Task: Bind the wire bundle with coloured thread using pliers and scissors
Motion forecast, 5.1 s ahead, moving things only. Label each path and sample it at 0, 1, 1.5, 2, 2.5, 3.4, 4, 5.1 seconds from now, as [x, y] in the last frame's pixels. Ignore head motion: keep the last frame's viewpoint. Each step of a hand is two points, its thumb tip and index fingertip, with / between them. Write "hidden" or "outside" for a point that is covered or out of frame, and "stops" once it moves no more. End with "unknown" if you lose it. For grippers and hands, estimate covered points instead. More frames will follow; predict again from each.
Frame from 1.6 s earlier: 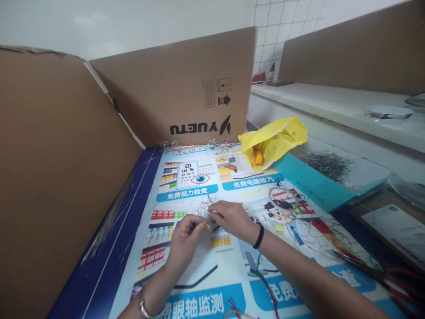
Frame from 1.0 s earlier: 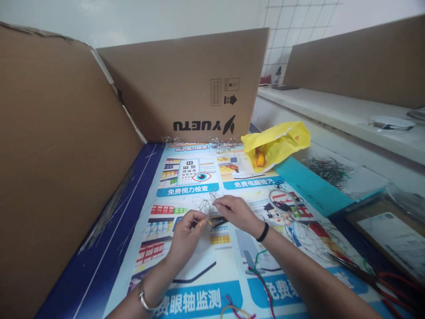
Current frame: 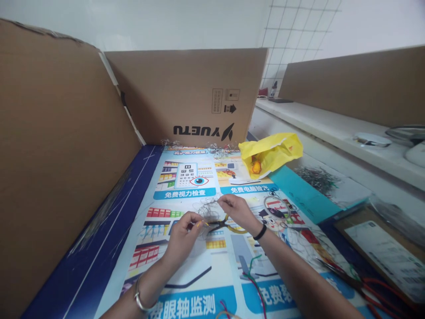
thin silver wire piece: [214, 202] [210, 207] [207, 209] [208, 215] [206, 221] hidden hidden hidden
right hand: [221, 203]/[220, 207] [214, 203]/[214, 211] [213, 208]/[213, 213] [213, 217]/[210, 219] [209, 226]/[204, 226] [209, 227]/[207, 230] [210, 220]/[216, 233] [220, 213]/[216, 215]

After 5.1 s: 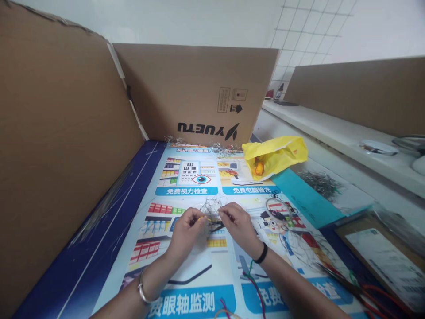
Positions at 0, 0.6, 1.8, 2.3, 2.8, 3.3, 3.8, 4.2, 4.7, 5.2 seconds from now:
wire bundle wrapped in yellow thread: [209, 218] [209, 218] [209, 218] [210, 218] [209, 218] [209, 218] [205, 214] [200, 210] [200, 214] [200, 220]
left hand: [205, 218]/[204, 220] [207, 217]/[206, 220] [209, 217]/[207, 219] [208, 216]/[206, 219] [209, 218]/[206, 221] [209, 217]/[206, 221] [200, 216]/[204, 217] [198, 208]/[196, 212] [200, 213]/[197, 216] [193, 223]/[199, 224]
right hand: [223, 213]/[218, 214] [216, 220]/[210, 220] [215, 222]/[209, 226] [216, 220]/[212, 217] [215, 220]/[211, 223] [215, 219]/[211, 222] [210, 211]/[207, 216] [207, 210]/[205, 214] [205, 214]/[203, 219] [203, 220]/[202, 224]

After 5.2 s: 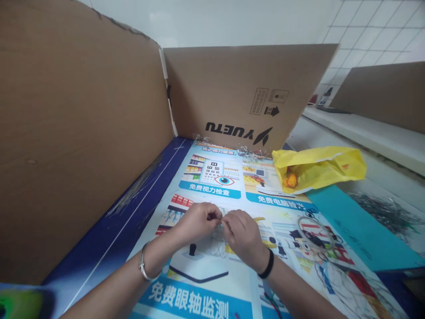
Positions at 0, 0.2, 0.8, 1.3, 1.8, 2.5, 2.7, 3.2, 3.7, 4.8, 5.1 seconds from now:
left hand: [215, 222]/[221, 224] [215, 222]/[221, 225] [223, 225]/[216, 223] [222, 219]/[215, 219] [220, 222]/[215, 219] [213, 220]/[218, 223] [214, 218]/[220, 224] [218, 219]/[222, 230] [219, 219]/[225, 221] [219, 224]/[225, 227] [214, 220]/[221, 227]

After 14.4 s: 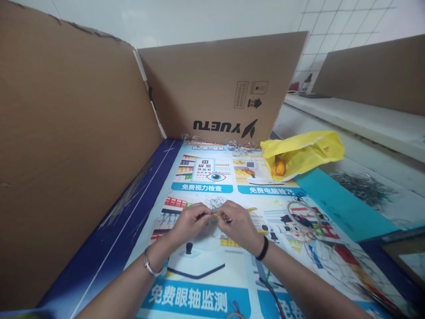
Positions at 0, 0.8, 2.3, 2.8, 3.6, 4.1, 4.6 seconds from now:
left hand: [210, 215]/[211, 221] [205, 211]/[207, 216] [213, 210]/[207, 210] stops
right hand: [223, 215]/[221, 220] [225, 215]/[222, 218] [219, 216]/[214, 219] [220, 215]/[216, 218] [220, 214]/[213, 212] [220, 216]/[216, 217] [218, 215]/[213, 216]

